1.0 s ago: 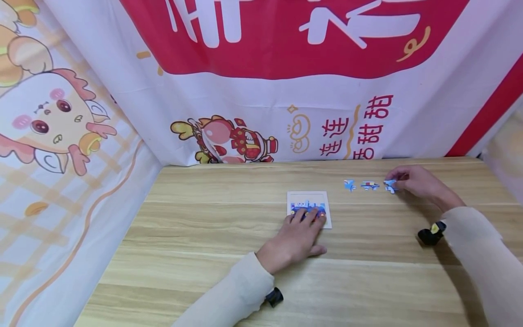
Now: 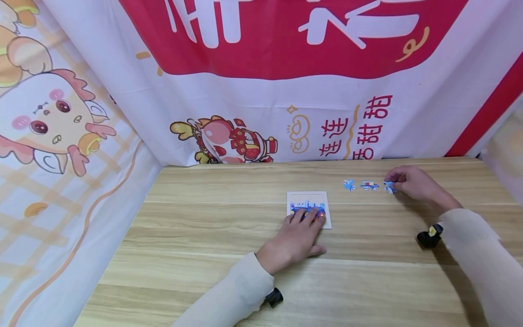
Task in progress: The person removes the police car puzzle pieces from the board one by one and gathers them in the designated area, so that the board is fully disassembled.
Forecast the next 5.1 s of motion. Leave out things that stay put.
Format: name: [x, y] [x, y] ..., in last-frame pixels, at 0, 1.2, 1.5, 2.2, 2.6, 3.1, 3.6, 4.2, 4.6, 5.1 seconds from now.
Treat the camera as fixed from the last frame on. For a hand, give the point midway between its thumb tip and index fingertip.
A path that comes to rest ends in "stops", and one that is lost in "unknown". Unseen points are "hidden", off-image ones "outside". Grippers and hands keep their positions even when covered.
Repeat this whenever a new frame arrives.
right hand: [384, 183] [370, 177] [356, 177] [332, 184] [316, 189] [301, 197] [291, 201] stops

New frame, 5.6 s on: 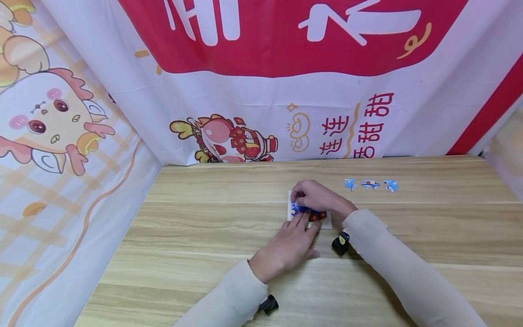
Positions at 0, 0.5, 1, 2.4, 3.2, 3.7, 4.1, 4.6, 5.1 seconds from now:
blue puzzle piece with car hood: [296, 208] [296, 208] [296, 208] [297, 207] [298, 204] [313, 197] [333, 192] [350, 195] [355, 198]
right hand: [291, 202] [291, 203] [292, 203] [291, 203] [292, 199] [307, 191] [325, 187] [342, 190] [346, 193]

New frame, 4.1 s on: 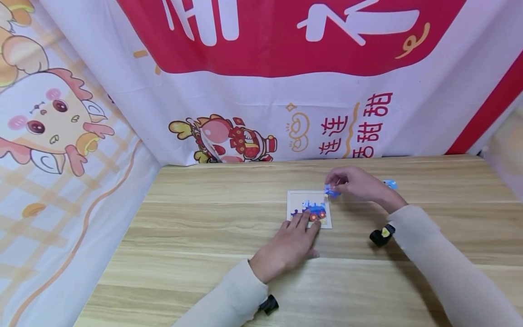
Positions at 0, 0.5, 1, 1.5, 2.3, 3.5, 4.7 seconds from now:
blue puzzle piece with car hood: [332, 192] [349, 195] [354, 198] [354, 199] [354, 199] [353, 199] [351, 203]
right hand: [325, 186] [341, 190] [345, 193] [346, 194] [346, 194] [346, 195] [322, 191]

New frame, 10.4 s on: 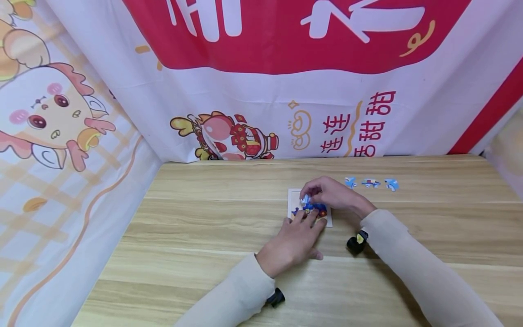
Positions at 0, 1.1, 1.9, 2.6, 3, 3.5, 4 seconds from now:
blue puzzle piece with car window: [306, 203] [328, 194] [366, 191] [374, 197] stops
right hand: [301, 200] [323, 188] [362, 185] [370, 191] stops

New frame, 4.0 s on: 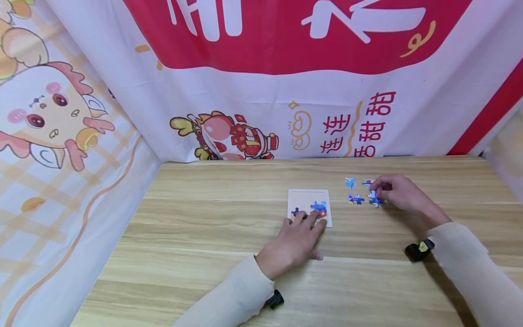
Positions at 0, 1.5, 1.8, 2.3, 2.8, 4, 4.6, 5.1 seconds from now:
right hand: [369, 191] [368, 189] [357, 186] [339, 187] [325, 191] [315, 199] stops

